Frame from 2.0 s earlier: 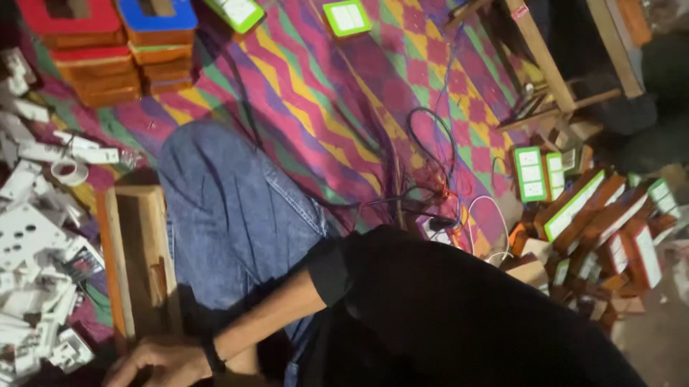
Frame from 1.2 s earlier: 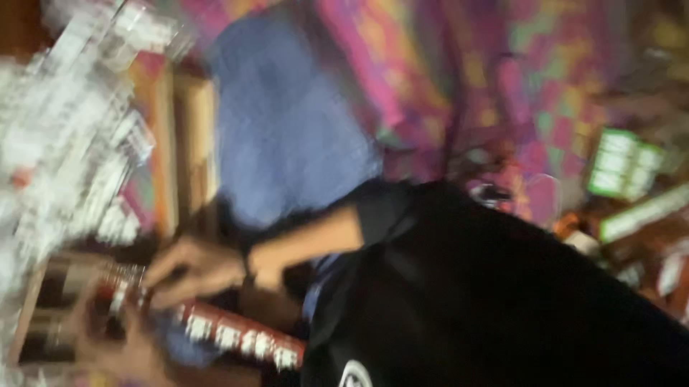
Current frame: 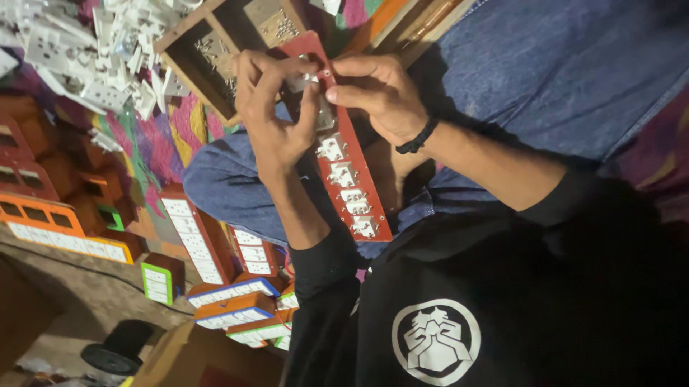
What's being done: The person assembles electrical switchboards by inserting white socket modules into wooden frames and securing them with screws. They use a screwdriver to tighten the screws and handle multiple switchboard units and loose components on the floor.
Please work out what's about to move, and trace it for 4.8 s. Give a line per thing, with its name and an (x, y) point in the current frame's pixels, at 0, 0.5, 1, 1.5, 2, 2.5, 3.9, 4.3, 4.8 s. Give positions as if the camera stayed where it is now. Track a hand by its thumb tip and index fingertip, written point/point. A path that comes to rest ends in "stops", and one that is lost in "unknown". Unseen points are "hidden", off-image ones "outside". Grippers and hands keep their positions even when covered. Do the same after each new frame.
red switchboard faceplate with white modules: (338, 142) (339, 139) (337, 139) (337, 136) (358, 131) (365, 131) (373, 145) (379, 150) (354, 162)
white five-pin socket module: (303, 77) (304, 74) (301, 76) (305, 73) (336, 65) (345, 69) (354, 81) (365, 88) (372, 68)
left hand: (315, 84)/(306, 69) (320, 67)/(308, 59) (321, 66)/(307, 56) (236, 67)/(255, 73) (288, 72)/(312, 61) (323, 84)/(336, 71) (332, 92)/(342, 77) (339, 102)/(329, 70) (301, 108)/(324, 102)
right hand: (333, 96)/(322, 74) (337, 92)/(325, 70) (338, 93)/(325, 75) (340, 92)/(328, 72) (370, 72)/(355, 62) (369, 63)/(359, 56) (396, 51)/(361, 61) (390, 60)/(356, 70) (390, 65)/(359, 45)

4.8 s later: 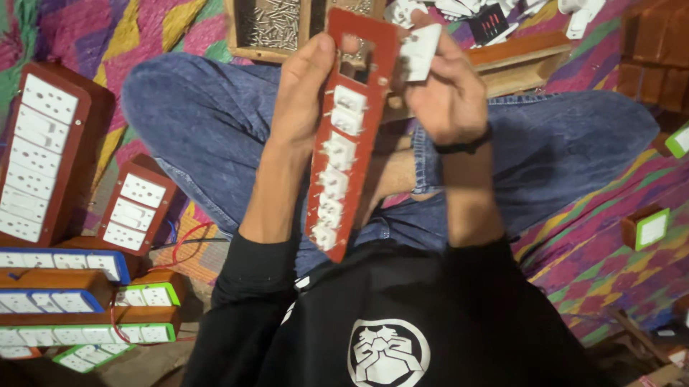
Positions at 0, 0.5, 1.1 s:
red switchboard faceplate with white modules: (344, 134) (322, 139) (345, 162)
white five-pin socket module: (418, 53) (413, 74) (366, 110)
left hand: (329, 39)/(351, 52) (330, 49)/(352, 86) (371, 76)/(393, 97)
right hand: (441, 59)/(416, 24) (414, 77)/(423, 54) (385, 94)/(387, 58)

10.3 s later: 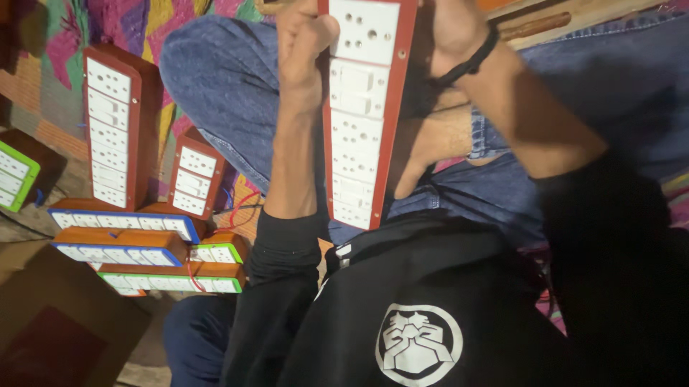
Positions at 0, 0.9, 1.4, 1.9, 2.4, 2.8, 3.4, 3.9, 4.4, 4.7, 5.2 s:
red switchboard faceplate with white modules: (362, 105) (382, 116) (328, 116) (286, 133) (304, 123) (325, 123) (331, 124) (332, 123) (329, 123) (325, 123) (321, 124)
white five-pin socket module: (363, 30) (395, 50) (310, 48) (264, 43) (307, 44) (337, 50) (346, 52) (347, 48) (341, 48) (336, 48) (332, 48)
left hand: (331, 22)/(345, 21) (369, 42)/outside (282, 30)/outside (263, 47)/(276, 25) (303, 68)/(347, 66) (316, 50)/(367, 58) (323, 39)/(370, 51) (326, 38)/(366, 47) (327, 40)/(361, 48) (325, 42)/(355, 50) (327, 45)/(351, 52)
right hand: outside/(378, 0) outside/(370, 7) outside/(363, 12) unknown

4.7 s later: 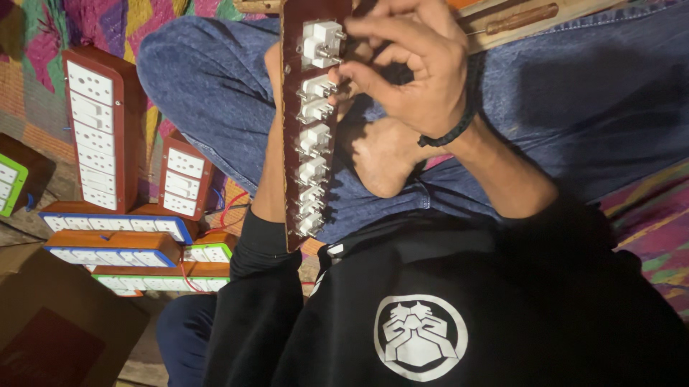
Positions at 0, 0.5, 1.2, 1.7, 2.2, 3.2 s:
red switchboard faceplate with white modules: (312, 120) (308, 121) (328, 118) (365, 130) (345, 129) (326, 119)
white five-pin socket module: (321, 44) (317, 44) (343, 36) (397, 33) (375, 33) (308, 38)
left hand: (310, 38)/(340, 45) (312, 41)/(336, 48) (326, 36)/(344, 40) (382, 41)/outside (350, 24)/outside (274, 15)/(303, 34)
right hand: (346, 65)/(355, 44) (342, 70)/(350, 53) (356, 63)/(361, 43) (395, 53)/(404, 39) (409, 53)/(409, 37) (463, 51)/(466, 47)

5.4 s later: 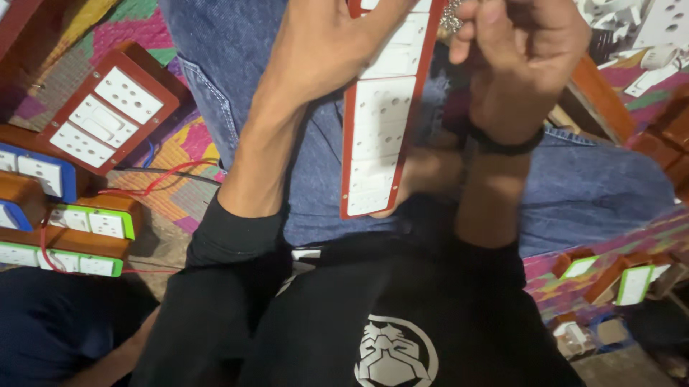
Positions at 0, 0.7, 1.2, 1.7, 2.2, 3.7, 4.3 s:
red switchboard faceplate with white modules: (385, 86) (384, 87) (380, 87) (401, 114) (403, 156) stops
white five-pin socket module: hidden hidden hidden (437, 32) (475, 90) (478, 84) (470, 82)
left hand: outside outside/(386, 9) outside/(380, 3) (428, 20)/(443, 22) (472, 78)/(511, 72) (475, 69)/(511, 70) (469, 72)/(497, 74)
right hand: outside outside/(463, 5) (428, 2)/outside (513, 35)/(517, 39) (511, 105)/(534, 104) (490, 147)/(522, 100) (510, 132)/(528, 96)

